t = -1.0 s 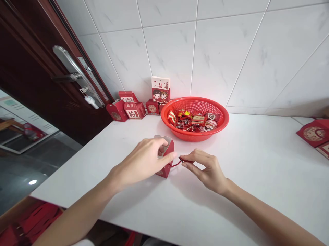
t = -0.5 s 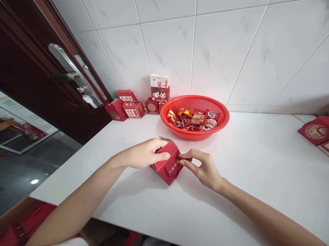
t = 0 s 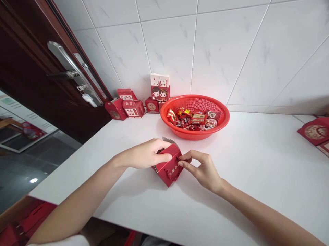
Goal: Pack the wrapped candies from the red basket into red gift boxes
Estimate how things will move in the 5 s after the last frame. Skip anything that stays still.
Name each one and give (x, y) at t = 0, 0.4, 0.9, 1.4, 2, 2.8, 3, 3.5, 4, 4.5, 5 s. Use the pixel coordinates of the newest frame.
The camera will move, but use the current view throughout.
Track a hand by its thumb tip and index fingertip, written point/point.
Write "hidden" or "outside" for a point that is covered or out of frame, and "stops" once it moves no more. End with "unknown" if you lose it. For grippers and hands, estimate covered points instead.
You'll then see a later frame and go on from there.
left hand: (174, 159)/(164, 161) (174, 160)/(164, 161) (175, 156)/(165, 157) (177, 160)/(164, 159) (178, 159)/(165, 158) (175, 151)/(166, 158) (168, 156)/(161, 155) (172, 167)/(173, 171) (164, 164)/(166, 170) (166, 166)/(162, 168) (164, 168)/(163, 166)
right hand: (179, 161)/(178, 162) (177, 162)/(179, 164) (178, 165)/(187, 170) (177, 163)/(186, 168) (182, 160)/(188, 166) (181, 161)/(178, 163) (182, 162)/(179, 163) (179, 166)/(177, 168) (176, 169)/(173, 170) (180, 166)/(175, 168) (180, 165)/(178, 166)

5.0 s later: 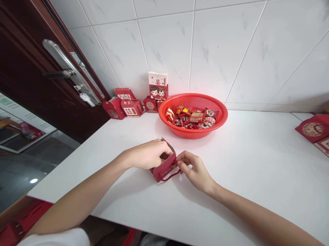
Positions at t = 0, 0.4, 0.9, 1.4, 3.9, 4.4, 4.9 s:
red gift box with cord handles: (164, 163) (165, 164) (175, 153) (181, 150) (180, 157) stops
left hand: (162, 166)/(161, 165) (165, 163)/(164, 166) (174, 154)/(168, 162) (179, 164)/(184, 150) (178, 123)/(184, 120) (175, 116)/(178, 114) (176, 113)/(183, 113)
right hand: (178, 163)/(176, 165) (175, 163)/(177, 166) (185, 150)/(186, 155) (193, 154)/(197, 156) unknown

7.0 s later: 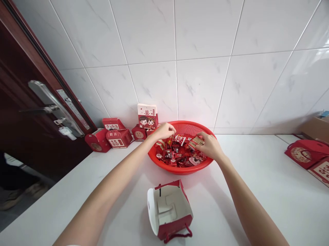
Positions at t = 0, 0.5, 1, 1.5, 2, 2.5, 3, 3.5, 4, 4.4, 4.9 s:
red snack packet with tan label: (196, 142) (195, 145) (195, 144) (195, 144) (196, 144) (194, 149) stops
small dark red wrapped candy: hidden hidden hidden hidden (180, 145) (181, 140) (182, 136) (188, 134) (189, 135) (192, 132) (197, 130)
red and white candy packet: hidden hidden hidden hidden hidden hidden hidden hidden hidden (164, 146) (167, 138)
right hand: (197, 146)/(196, 137) (197, 147)/(195, 140) (197, 147)/(195, 140) (198, 147)/(195, 140) (197, 147)/(194, 140) (188, 137)/(193, 141) (191, 137)/(195, 136) (184, 137)/(187, 135) (187, 132)/(191, 135) (191, 130)/(197, 135) (194, 130)/(199, 133)

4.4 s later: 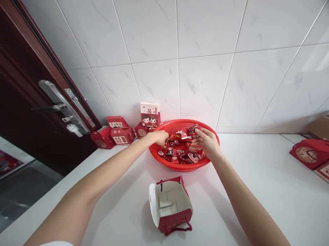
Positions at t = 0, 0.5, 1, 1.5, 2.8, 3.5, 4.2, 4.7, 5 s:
small dark red wrapped candy: (193, 130) (198, 128) (189, 131) (192, 133) (196, 131) (198, 129) (199, 128) stops
red and white candy packet: (166, 143) (169, 135) (178, 134) (180, 134) (185, 130) (187, 128) stops
left hand: (164, 147)/(167, 143) (172, 134)/(171, 136) (185, 128)/(181, 129) (183, 127)/(180, 130) (183, 136)/(180, 134) (169, 150)/(173, 150) (166, 146)/(173, 145) (167, 151)/(168, 149) (168, 139)/(171, 139)
right hand: (192, 127)/(198, 133) (195, 127)/(201, 131) (187, 132)/(192, 133) (187, 134)/(189, 134) (191, 131)/(193, 133) (194, 130)/(196, 131) stops

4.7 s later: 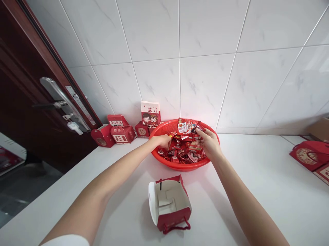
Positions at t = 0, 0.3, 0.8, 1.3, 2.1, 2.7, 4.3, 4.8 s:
red gift box with cord handles: (170, 203) (170, 203) (174, 207) (178, 220) (178, 224) (179, 219) (180, 215) (180, 208)
small dark red wrapped candy: (198, 128) (200, 126) (191, 161) (192, 191) hidden hidden hidden hidden
red and white candy packet: (187, 126) (186, 127) (169, 178) (173, 207) (169, 220) (172, 215) (181, 213) (181, 213)
small red and yellow wrapped candy: (172, 135) (171, 137) (157, 186) (153, 205) (159, 209) (159, 208) (166, 213) (170, 215)
left hand: (167, 151)/(168, 149) (168, 138)/(171, 138) (164, 199)/(162, 210) outside/(161, 201) outside/(162, 213) (171, 243)/(164, 208) (175, 238)/(173, 207) (165, 205)/(162, 221)
right hand: (194, 128)/(196, 130) (195, 128)/(196, 129) (185, 167)/(181, 168) (185, 193)/(183, 203) (182, 219)/(180, 230) (188, 196)/(182, 203) (192, 195)/(184, 205) unknown

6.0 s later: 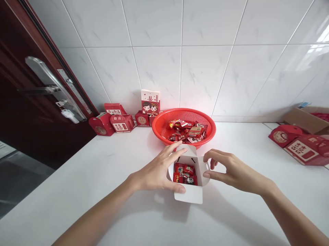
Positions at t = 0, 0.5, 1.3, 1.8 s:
left hand: (187, 192)/(187, 149) (184, 199)/(190, 160) (190, 177)/(189, 149) (182, 168)/(189, 155)
right hand: (203, 172)/(205, 168) (208, 171)/(204, 164) (195, 179)/(192, 166) (194, 183)/(190, 170)

